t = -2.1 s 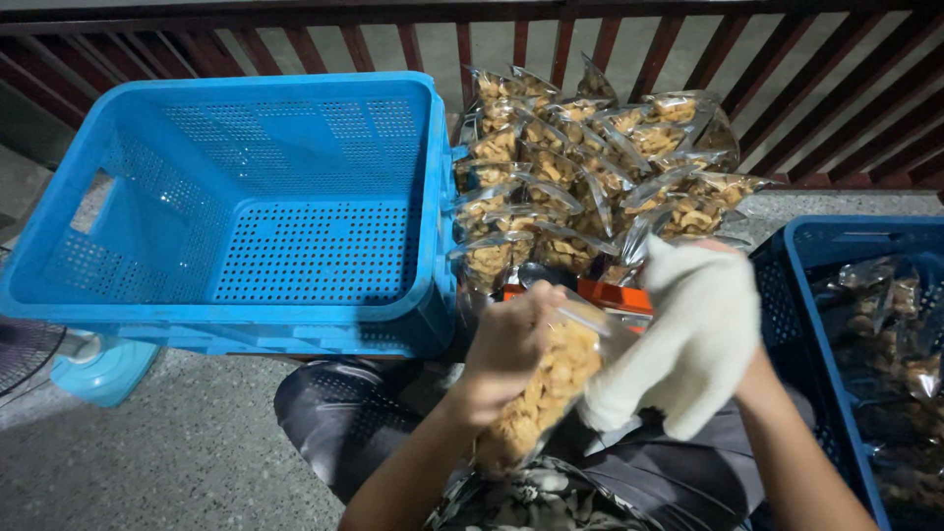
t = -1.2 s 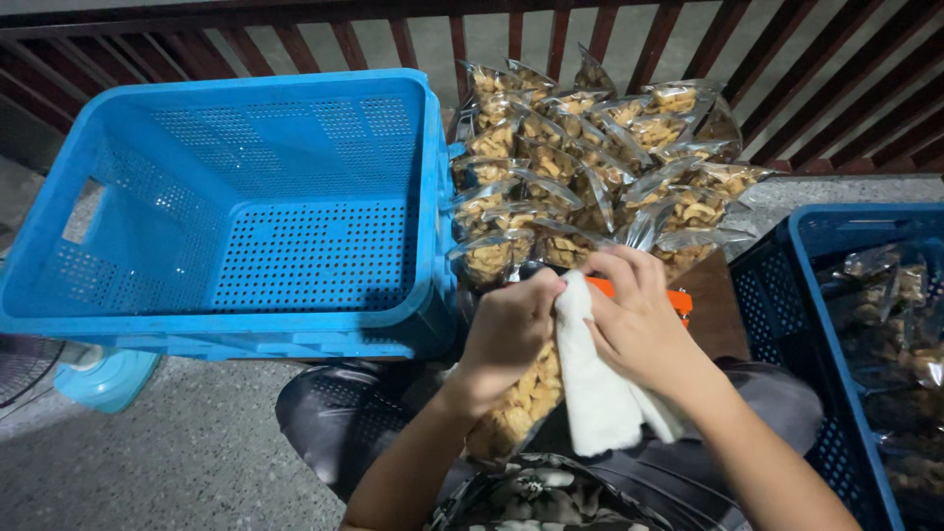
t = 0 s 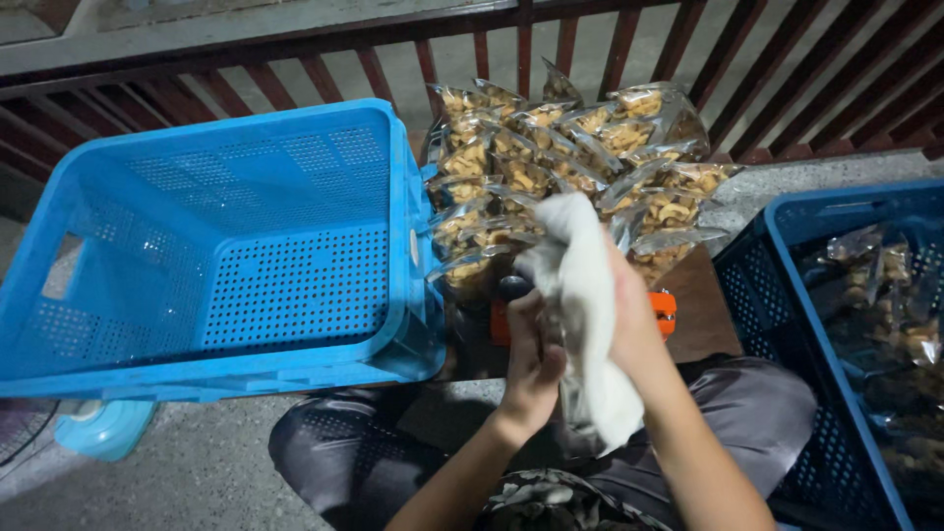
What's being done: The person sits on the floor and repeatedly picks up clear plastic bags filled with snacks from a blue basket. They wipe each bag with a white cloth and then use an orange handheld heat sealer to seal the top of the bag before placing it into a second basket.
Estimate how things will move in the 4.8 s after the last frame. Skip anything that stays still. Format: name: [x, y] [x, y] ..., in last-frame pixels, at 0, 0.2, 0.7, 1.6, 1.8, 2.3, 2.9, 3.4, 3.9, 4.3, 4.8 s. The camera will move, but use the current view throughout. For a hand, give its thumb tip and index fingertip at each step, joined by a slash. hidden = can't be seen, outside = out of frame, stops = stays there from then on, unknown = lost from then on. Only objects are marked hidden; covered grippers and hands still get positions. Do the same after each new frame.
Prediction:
white cloth: [587, 317] [596, 294] [580, 295] [621, 410] [593, 386] [558, 382] [587, 388] [614, 380] [570, 375] [553, 404] [419, 298]
clear snack pouch: [549, 317] [545, 301] [528, 279] [588, 306] [570, 300] [529, 271] [551, 319] [583, 323] [540, 310] [494, 319] [255, 407]
left hand: [558, 354]/[548, 296] [560, 360]/[528, 293] [551, 323]/[524, 283] [558, 248]/[560, 248] [535, 263]/[556, 239] [513, 280]/[527, 255] [499, 315]/[545, 275] [577, 378]/[561, 298] [522, 357]/[516, 280] [474, 381]/[463, 302] [211, 519]/[173, 422]
right hand: [569, 286]/[579, 244] [579, 259]/[583, 233] [540, 326]/[566, 274] [605, 352]/[607, 320] [575, 373]/[593, 321] [574, 330]/[590, 273] [596, 307]/[634, 269] [617, 292]/[665, 282] [548, 390]/[591, 316] [506, 403]/[547, 315] [402, 308]/[390, 257]

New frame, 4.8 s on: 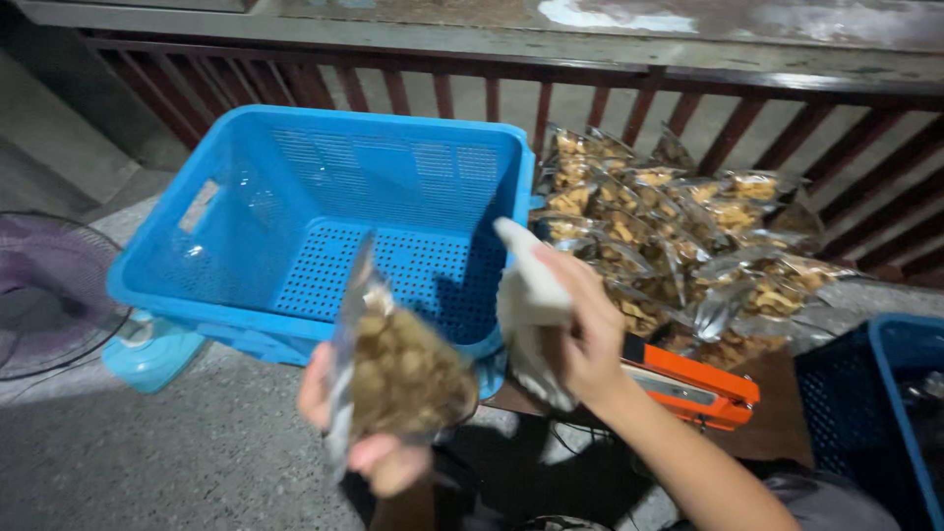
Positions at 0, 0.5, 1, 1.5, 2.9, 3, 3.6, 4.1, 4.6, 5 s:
white cloth: [531, 313] [489, 319] [483, 327] stops
clear snack pouch: [395, 366] [414, 398] [658, 432] [656, 448] stops
left hand: [347, 453]/[323, 358] [329, 431]/[378, 369] [625, 347]/[624, 342] [614, 329]/[611, 314] [599, 342]/[596, 322] [597, 342]/[594, 322] [599, 342]/[595, 325] [595, 340]/[594, 331] stops
right hand: [542, 315]/[546, 266] [499, 375]/[495, 304] [681, 482]/[693, 416] [681, 455]/[664, 432] [675, 450]/[673, 425] stops

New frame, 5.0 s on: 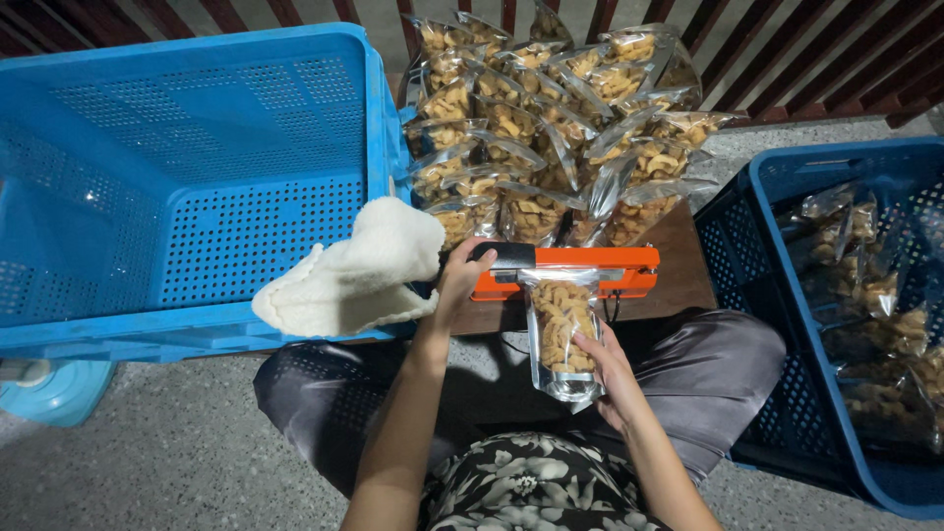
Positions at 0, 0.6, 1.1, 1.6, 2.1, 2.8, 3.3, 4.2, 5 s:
clear snack pouch: [565, 335] [564, 333] [560, 341] [561, 357] [622, 343] outside [885, 377] [935, 327] hidden
left hand: [494, 253]/[497, 244] [494, 252]/[494, 244] [505, 244]/[495, 225] [503, 288]/[496, 267] [606, 299]/[603, 277] outside [843, 372]/[847, 360] [912, 318]/[928, 307] [610, 195]/[608, 192]
right hand: [580, 336]/[577, 311] [578, 336]/[576, 313] [579, 353]/[576, 326] [586, 383]/[580, 335] [634, 395]/[657, 333] outside [881, 390]/[906, 372] [940, 348]/outside [623, 271]/[629, 249]

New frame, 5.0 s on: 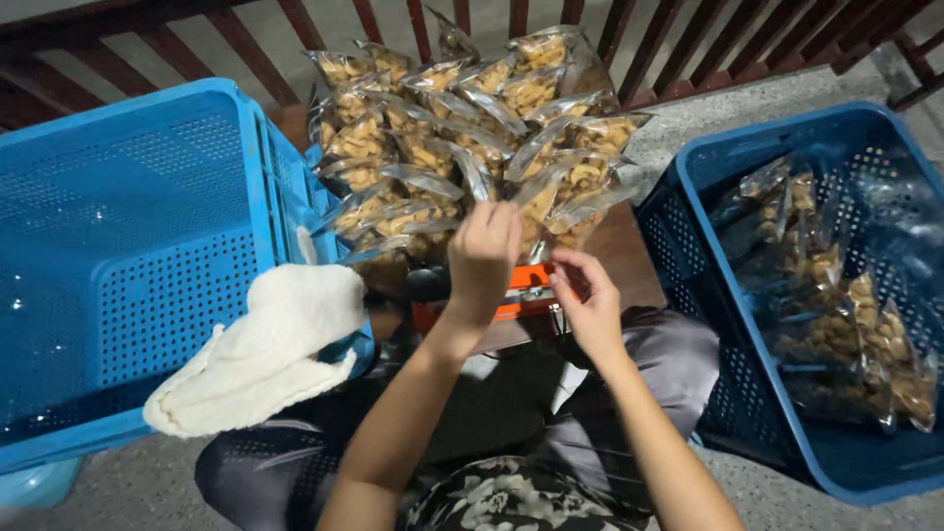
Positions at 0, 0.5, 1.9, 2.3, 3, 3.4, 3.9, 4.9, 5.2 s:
clear snack pouch: [524, 218] [530, 318] [511, 359] stops
left hand: [518, 212]/[514, 210] [477, 240]/[482, 226] [425, 320]/[420, 294] [417, 294]/[422, 289] [416, 291]/[421, 289] [414, 291]/[419, 288] [412, 295]/[419, 291] [410, 297]/[417, 288] [420, 294]/[414, 274]
right hand: [552, 279]/[555, 256] [534, 362]/[588, 266] [507, 352]/[514, 317] [506, 351]/[511, 318] [507, 352]/[514, 317] [506, 353]/[513, 321] [506, 352]/[514, 317] [510, 352]/[514, 318] [516, 366]/[520, 329]

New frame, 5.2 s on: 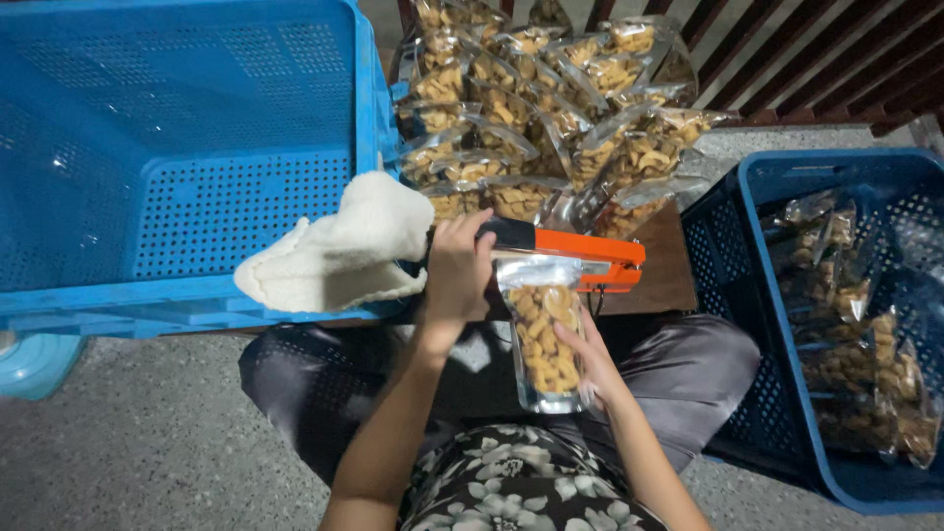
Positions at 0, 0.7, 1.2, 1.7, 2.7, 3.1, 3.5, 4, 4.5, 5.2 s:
clear snack pouch: [544, 333] [563, 362] [563, 361] [535, 370] outside [823, 322] [845, 309] [865, 311] stops
left hand: [487, 240]/[486, 218] [507, 280]/[512, 267] [530, 301]/[533, 291] [529, 314]/[537, 303] [902, 313]/[932, 282] [776, 346]/[790, 347] [769, 342]/[786, 325] [779, 346]/[776, 328] [798, 338]/[800, 332] [817, 325]/[831, 315]
right hand: [560, 329]/[564, 298] [580, 367]/[585, 314] [579, 370]/[589, 309] [594, 349]/[579, 302] [912, 360]/outside [796, 330]/[831, 328] [811, 318]/[868, 310] [758, 298]/[762, 284] [741, 298]/[764, 279] [727, 251]/[759, 229]

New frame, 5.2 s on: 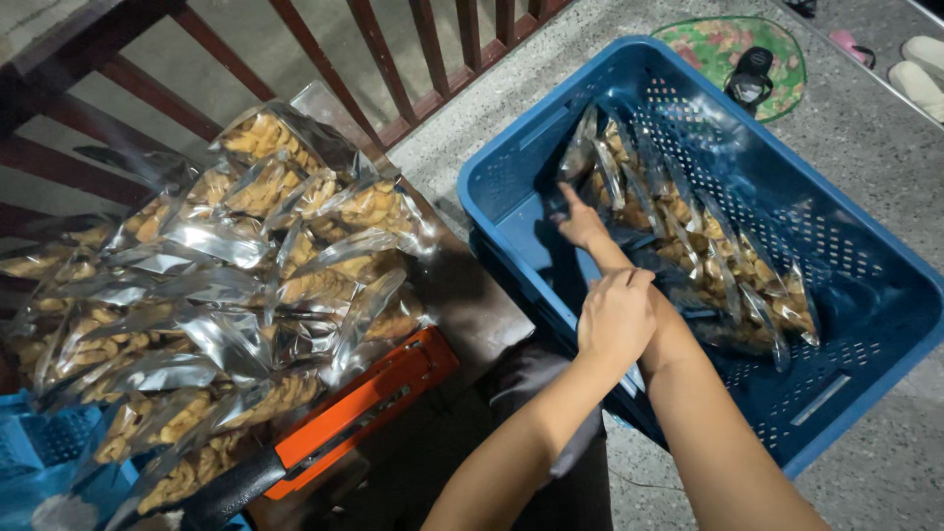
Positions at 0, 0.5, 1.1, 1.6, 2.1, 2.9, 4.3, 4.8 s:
white cloth: outside outside outside outside outside outside [477, 330] [441, 398]
clear snack pouch: [383, 314] [383, 314] [383, 314] [383, 314] [383, 314] [383, 314] [383, 314] [396, 299]
orange heat sealer: [344, 420] [344, 420] [344, 420] [344, 420] [344, 420] [344, 420] [313, 497] [318, 461]
left hand: [641, 296]/[647, 275] [639, 293]/[645, 275] [641, 290]/[645, 273] [641, 294]/[648, 263] [593, 357]/[602, 339] outside outside [364, 390]/[322, 359]
right hand: [553, 218]/[563, 178] [558, 206]/[578, 182] [552, 210]/[562, 191] [579, 225]/[582, 216] [653, 355]/[639, 331] outside [470, 300]/[471, 261] [427, 287]/[405, 275]

